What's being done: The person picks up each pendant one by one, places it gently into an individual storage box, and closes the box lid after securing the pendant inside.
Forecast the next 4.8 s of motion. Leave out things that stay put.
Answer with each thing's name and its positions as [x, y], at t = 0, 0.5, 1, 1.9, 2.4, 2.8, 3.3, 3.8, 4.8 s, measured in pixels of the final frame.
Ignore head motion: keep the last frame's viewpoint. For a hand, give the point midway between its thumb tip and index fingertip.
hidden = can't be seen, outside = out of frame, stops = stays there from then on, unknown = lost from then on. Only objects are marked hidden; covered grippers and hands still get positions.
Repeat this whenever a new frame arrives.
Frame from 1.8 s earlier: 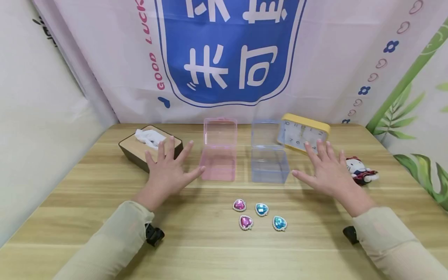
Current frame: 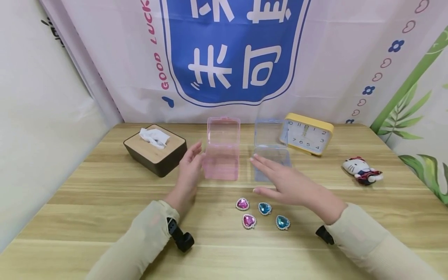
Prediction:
pink heart gem pendant: [243, 205] [243, 205] [243, 205] [240, 201] [241, 200] [240, 195] [239, 176] [234, 162] [222, 165]
right hand: [246, 174] [234, 184] [229, 190] [232, 202] [234, 200] [232, 193] [231, 174] [229, 160] [217, 163]

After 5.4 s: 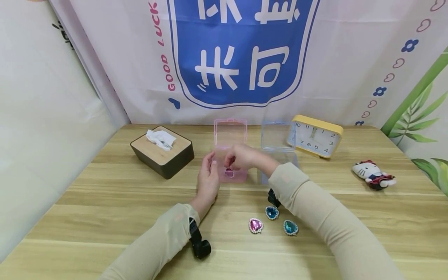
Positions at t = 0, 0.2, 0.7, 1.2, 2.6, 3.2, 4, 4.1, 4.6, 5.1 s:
pink heart gem pendant: [255, 226] [255, 226] [255, 226] [255, 226] [254, 225] [255, 224] [252, 218] [251, 215] [246, 199] [243, 182]
right hand: [224, 168] [223, 166] [224, 166] [232, 183] [246, 224] [249, 224] [246, 216] [245, 212] [241, 197] [238, 179]

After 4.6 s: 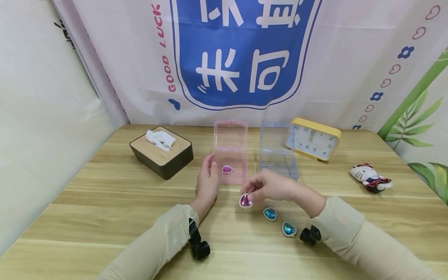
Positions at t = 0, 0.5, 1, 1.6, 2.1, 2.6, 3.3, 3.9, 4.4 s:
pink heart gem pendant: [246, 201] [242, 183] [235, 169] [229, 164] [227, 171] [232, 175] stops
left hand: [210, 158] [209, 158] [209, 158] [210, 158] [209, 158] [210, 158] [215, 149] [249, 155] [261, 160]
right hand: [240, 198] [238, 180] [230, 167] [225, 161] [221, 167] [224, 165] [248, 171] [259, 196] [258, 203]

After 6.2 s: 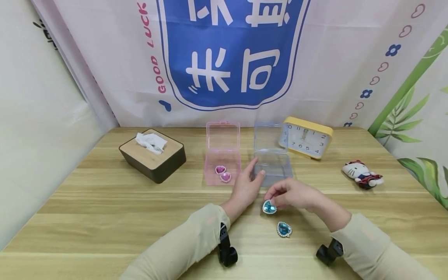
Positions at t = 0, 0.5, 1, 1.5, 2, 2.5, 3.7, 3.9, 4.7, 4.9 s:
blue heart gem pendant: [270, 207] [274, 195] [274, 181] [272, 170] [271, 163] [268, 171] [270, 178] stops
right hand: [262, 202] [266, 189] [266, 174] [266, 163] [265, 158] [261, 165] [262, 163] [265, 164] [269, 190] [271, 199]

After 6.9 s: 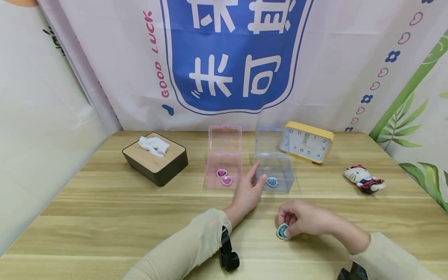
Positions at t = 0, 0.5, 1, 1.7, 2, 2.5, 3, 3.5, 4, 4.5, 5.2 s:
blue heart gem pendant: [283, 231] [283, 226] [282, 216] [278, 196] [278, 183] [276, 171] [272, 169] [270, 175] [261, 176] stops
right hand: [277, 230] [275, 220] [274, 208] [272, 188] [273, 176] [273, 166] [268, 164] [265, 170] [264, 171] [271, 164] [285, 147]

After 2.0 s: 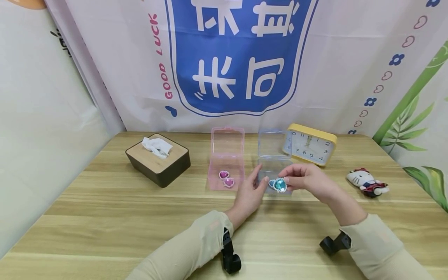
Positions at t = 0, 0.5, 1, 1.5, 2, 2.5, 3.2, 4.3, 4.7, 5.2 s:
blue heart gem pendant: [280, 185] [278, 173] [274, 171] [273, 177] [264, 178] stops
right hand: [276, 179] [275, 168] [270, 166] [267, 172] [267, 173] [273, 166] [288, 150] [287, 143] [287, 141] [288, 139]

